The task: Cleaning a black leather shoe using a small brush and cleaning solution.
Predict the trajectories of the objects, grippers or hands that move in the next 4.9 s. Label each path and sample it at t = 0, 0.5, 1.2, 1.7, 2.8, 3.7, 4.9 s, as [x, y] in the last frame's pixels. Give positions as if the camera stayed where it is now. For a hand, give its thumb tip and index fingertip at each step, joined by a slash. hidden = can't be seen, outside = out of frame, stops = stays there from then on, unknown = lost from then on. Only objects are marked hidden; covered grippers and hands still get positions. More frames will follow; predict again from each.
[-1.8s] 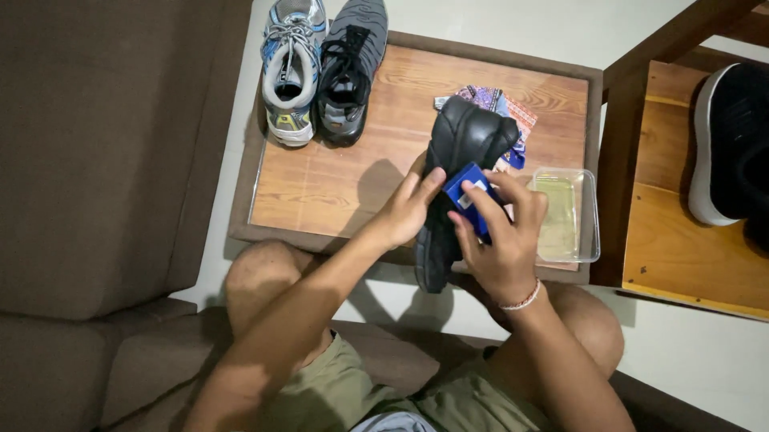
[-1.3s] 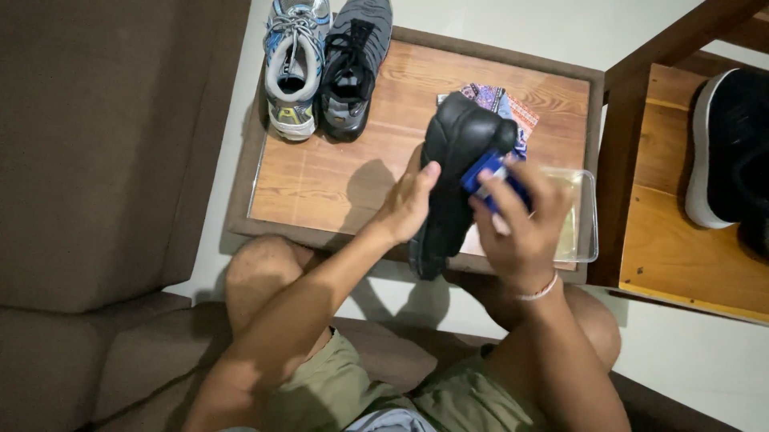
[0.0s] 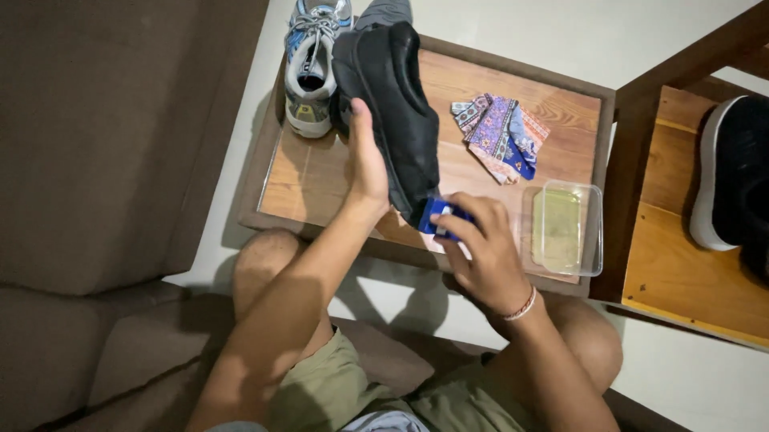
black leather shoe: [396, 124] [415, 147] [477, 178] [499, 183] [491, 176] [463, 185] [467, 183]
small blue brush: [446, 218] [467, 199] [526, 171] [584, 172] [551, 201] [496, 192] [497, 200]
left hand: [362, 78]/[366, 90] [385, 93]/[384, 120] [459, 176]/[451, 133] [492, 236]/[470, 143] [482, 228]/[463, 136] [454, 163]/[452, 123] [468, 210]/[451, 132]
right hand: [438, 234]/[433, 216] [458, 215]/[459, 194] [509, 179]/[520, 161] [560, 184]/[573, 158] [530, 225]/[549, 202] [474, 197]/[483, 177] [476, 210]/[479, 192]

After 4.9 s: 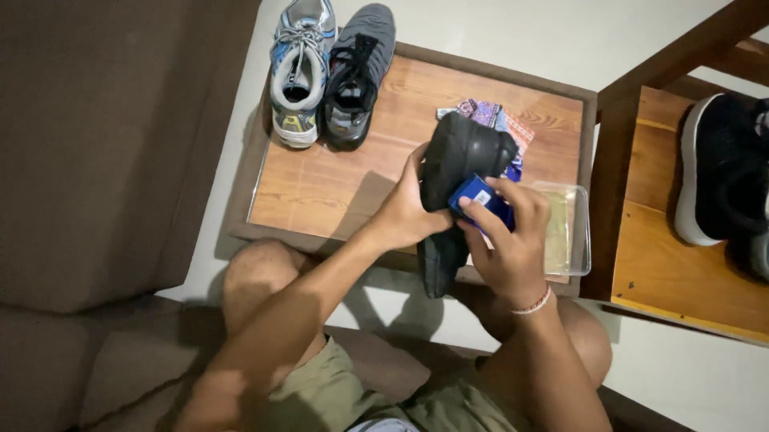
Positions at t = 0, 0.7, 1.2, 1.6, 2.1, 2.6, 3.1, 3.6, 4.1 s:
black leather shoe: [453, 188] [449, 167] [425, 156] [422, 169] [419, 189] [414, 200] [424, 204] [411, 191] [425, 207]
small blue brush: [481, 205] [492, 168] [459, 190] [459, 192] [453, 198] [448, 208] [451, 207] [442, 229] [459, 207]
left hand: [454, 215]/[435, 139] [454, 189]/[415, 119] [425, 154]/[386, 119] [411, 132]/[385, 119] [393, 120]/[394, 125] [406, 110]/[406, 143] [417, 137]/[424, 140] [394, 102]/[400, 102] [425, 136]/[422, 138]
right hand: [461, 215]/[463, 198] [473, 178]/[484, 154] [439, 202]/[450, 178] [444, 205]/[442, 189] [436, 215]/[430, 199] [430, 230]/[428, 207] [440, 228]/[435, 211] [432, 251]/[426, 236] [449, 226]/[441, 210]

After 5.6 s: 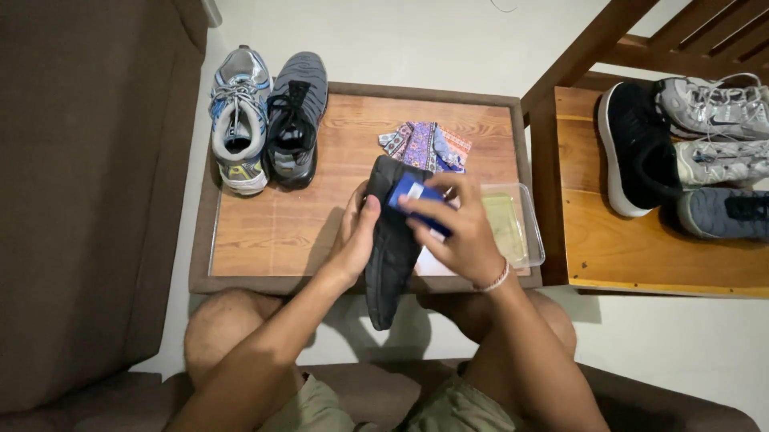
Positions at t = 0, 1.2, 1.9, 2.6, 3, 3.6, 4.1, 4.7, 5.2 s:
black leather shoe: [392, 234] [380, 223] [360, 200] [338, 196] [343, 194] [347, 194] [393, 226] [372, 209] [375, 212]
small blue brush: [418, 200] [406, 216] [390, 214] [391, 237] [393, 236] [393, 252] [428, 180] [398, 215] [407, 213]
left hand: [374, 191]/[373, 176] [368, 181]/[354, 165] [325, 170]/[319, 153] [283, 145]/[301, 141] [284, 150]/[297, 145] [298, 155]/[301, 154] [382, 188]/[365, 166] [352, 167]/[343, 152] [369, 175]/[349, 156]
right hand: [408, 217]/[403, 200] [398, 229]/[391, 209] [388, 229]/[374, 216] [388, 257]/[379, 238] [391, 259]/[380, 242] [390, 269]/[377, 256] [418, 196]/[417, 171] [393, 230]/[383, 216] [397, 230]/[392, 212]

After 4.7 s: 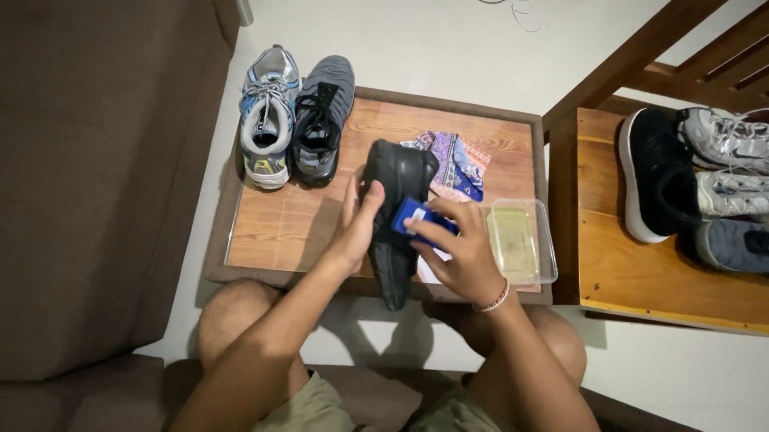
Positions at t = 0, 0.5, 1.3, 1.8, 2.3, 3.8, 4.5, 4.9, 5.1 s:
black leather shoe: [395, 216] [398, 219] [403, 227] [399, 227] [404, 239] [360, 227] [387, 226] [401, 253] [396, 246]
small blue brush: [422, 223] [430, 223] [441, 211] [433, 222] [450, 208] [464, 192] [530, 218] [446, 197] [434, 211]
left hand: [381, 173]/[371, 158] [397, 182]/[376, 161] [410, 197]/[389, 165] [406, 194]/[388, 165] [410, 208]/[396, 175] [337, 168]/[355, 180] [363, 158]/[397, 162] [391, 190]/[419, 208] [375, 187]/[408, 201]
right hand: [414, 238]/[408, 223] [419, 238]/[417, 220] [429, 228]/[429, 206] [422, 239]/[419, 225] [441, 226]/[438, 207] [464, 204]/[474, 177] [521, 228]/[537, 208] [445, 220]/[450, 184] [437, 231]/[437, 199]

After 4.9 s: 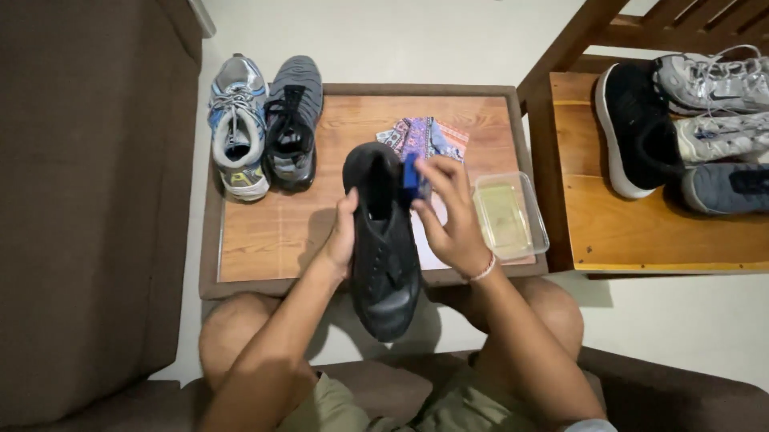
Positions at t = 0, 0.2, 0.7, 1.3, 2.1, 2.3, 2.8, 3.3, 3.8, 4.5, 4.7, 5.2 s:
black leather shoe: [381, 240] [376, 235] [373, 240] [364, 236] [359, 227] [373, 234] [371, 237] [359, 223] [353, 222] stops
small blue brush: [413, 179] [405, 194] [406, 209] [393, 221] [393, 234] [399, 204] [405, 201] [396, 218] [399, 233] [393, 251] [392, 258] [389, 272]
left hand: [361, 180]/[394, 194] [345, 179]/[382, 188] [357, 187]/[385, 189] [339, 180]/[363, 184] [332, 174]/[360, 181] [346, 178]/[378, 178] [354, 167]/[379, 183] [313, 171]/[356, 168] [307, 171]/[344, 165] [300, 170]/[339, 163] [307, 173]/[341, 167] [307, 172]/[343, 166]
right hand: [416, 202]/[415, 165] [412, 213]/[404, 182] [412, 227]/[402, 198] [404, 238]/[388, 215] [401, 252]/[384, 229] [409, 221]/[398, 196] [409, 222]/[407, 183] [401, 242]/[397, 204] [404, 261]/[395, 234] [400, 275]/[385, 252] [397, 277]/[382, 258] [399, 289]/[383, 277]

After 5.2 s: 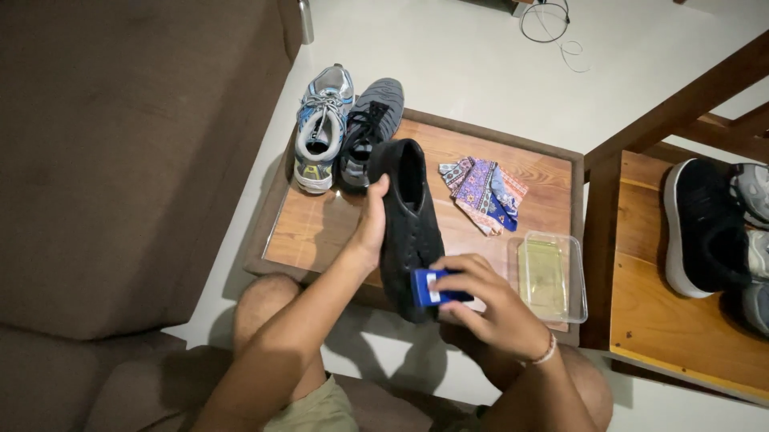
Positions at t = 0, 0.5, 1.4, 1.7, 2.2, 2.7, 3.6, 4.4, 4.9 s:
black leather shoe: [408, 228] [410, 231] [418, 226] [428, 222] [448, 220] [458, 223] [446, 224] [410, 209] [407, 228]
small blue brush: [437, 287] [432, 289] [438, 265] [445, 251] [476, 242] [495, 245] [486, 229] [431, 269] [445, 265]
left hand: [382, 177]/[413, 180] [395, 172]/[412, 179] [399, 176]/[397, 169] [414, 193]/[402, 166] [455, 241]/[432, 177] [464, 264]/[447, 187] [442, 239]/[419, 173] [384, 163]/[381, 158] [387, 160]/[379, 165]
right hand: [443, 306]/[430, 291] [435, 306]/[425, 287] [440, 282]/[431, 264] [444, 266]/[435, 248] [471, 257]/[472, 233] [488, 263]/[497, 241] [475, 241]/[478, 229] [431, 284]/[423, 270] [443, 286]/[443, 268]

